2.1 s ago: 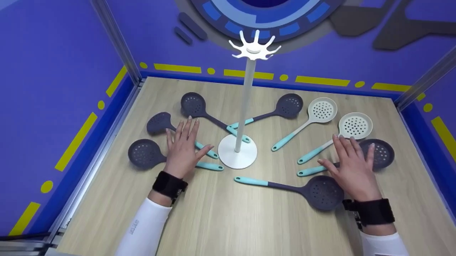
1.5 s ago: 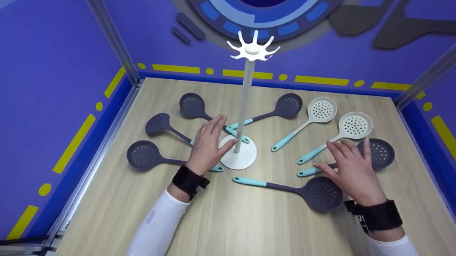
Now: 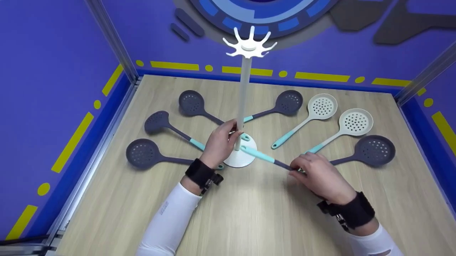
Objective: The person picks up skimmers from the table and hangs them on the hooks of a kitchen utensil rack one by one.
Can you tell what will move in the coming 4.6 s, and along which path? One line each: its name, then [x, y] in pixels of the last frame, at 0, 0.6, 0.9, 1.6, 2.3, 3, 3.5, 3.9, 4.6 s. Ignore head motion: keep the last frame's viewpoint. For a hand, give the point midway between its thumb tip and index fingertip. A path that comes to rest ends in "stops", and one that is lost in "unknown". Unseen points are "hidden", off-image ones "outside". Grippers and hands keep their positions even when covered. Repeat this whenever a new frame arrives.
dark gray skimmer with teal handle: [285, 166] [302, 119] [299, 112] [291, 104] [289, 102] [282, 105] [276, 108] [273, 107] [265, 104]
right hand: [293, 174] [304, 133] [300, 124] [293, 117] [290, 114] [284, 116] [276, 119] [272, 120] [271, 120]

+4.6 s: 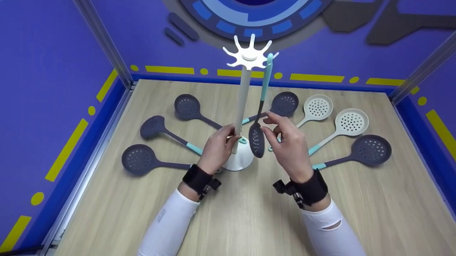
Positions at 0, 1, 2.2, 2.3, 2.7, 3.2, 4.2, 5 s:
dark gray skimmer with teal handle: [339, 161] [339, 161] [339, 161] [339, 161] [339, 161] [332, 162] [332, 158] [325, 145]
right hand: [267, 124] [280, 121] [315, 141] [321, 145] [335, 159] [336, 164] [340, 161] [334, 151]

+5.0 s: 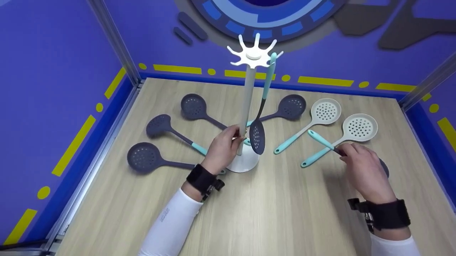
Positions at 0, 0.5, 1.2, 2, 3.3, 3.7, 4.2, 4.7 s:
white utensil rack: [247, 104] [247, 104] [246, 105] [246, 105] [247, 105] [249, 106] [252, 109] [255, 111]
dark gray skimmer with teal handle: [340, 152] [335, 142] [326, 130] [315, 130] [316, 127] [319, 125] stops
right hand: [342, 157] [335, 146] [327, 134] [315, 134] [318, 130] [321, 129] stops

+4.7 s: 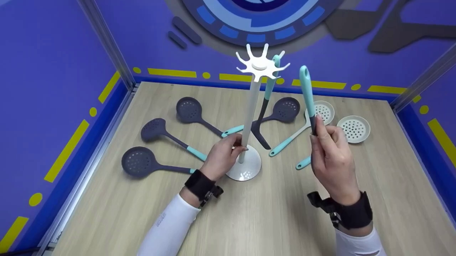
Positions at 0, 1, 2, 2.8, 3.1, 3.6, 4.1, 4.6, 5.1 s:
dark gray skimmer with teal handle: [313, 125] [311, 122] [305, 117] [297, 120] [293, 121] [288, 122] [282, 121] [279, 120] [276, 119]
right hand: [317, 131] [314, 128] [309, 124] [301, 127] [298, 128] [291, 129] [285, 131] [282, 130] [278, 132]

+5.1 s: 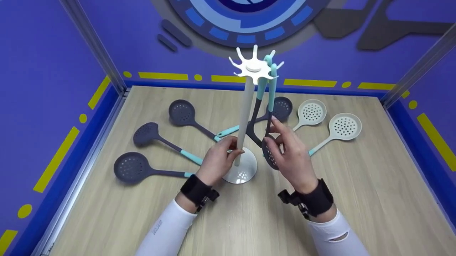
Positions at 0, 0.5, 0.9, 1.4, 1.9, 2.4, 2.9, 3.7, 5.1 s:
right hand: [272, 132] [271, 132] [271, 132] [270, 132] [269, 133] [274, 131] [284, 126] [310, 136] [325, 149]

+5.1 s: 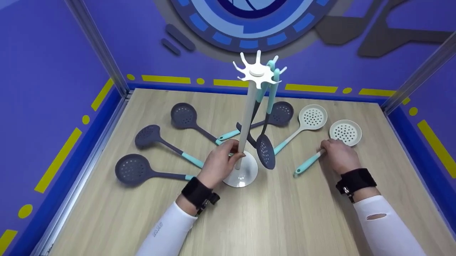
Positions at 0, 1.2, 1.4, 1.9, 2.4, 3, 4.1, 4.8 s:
white skimmer with teal handle: [322, 151] [315, 138] [316, 136] [317, 125] [311, 127] [309, 126] [304, 125] [295, 127]
right hand: [326, 154] [316, 141] [316, 139] [315, 131] [309, 134] [307, 134] [303, 134] [295, 135]

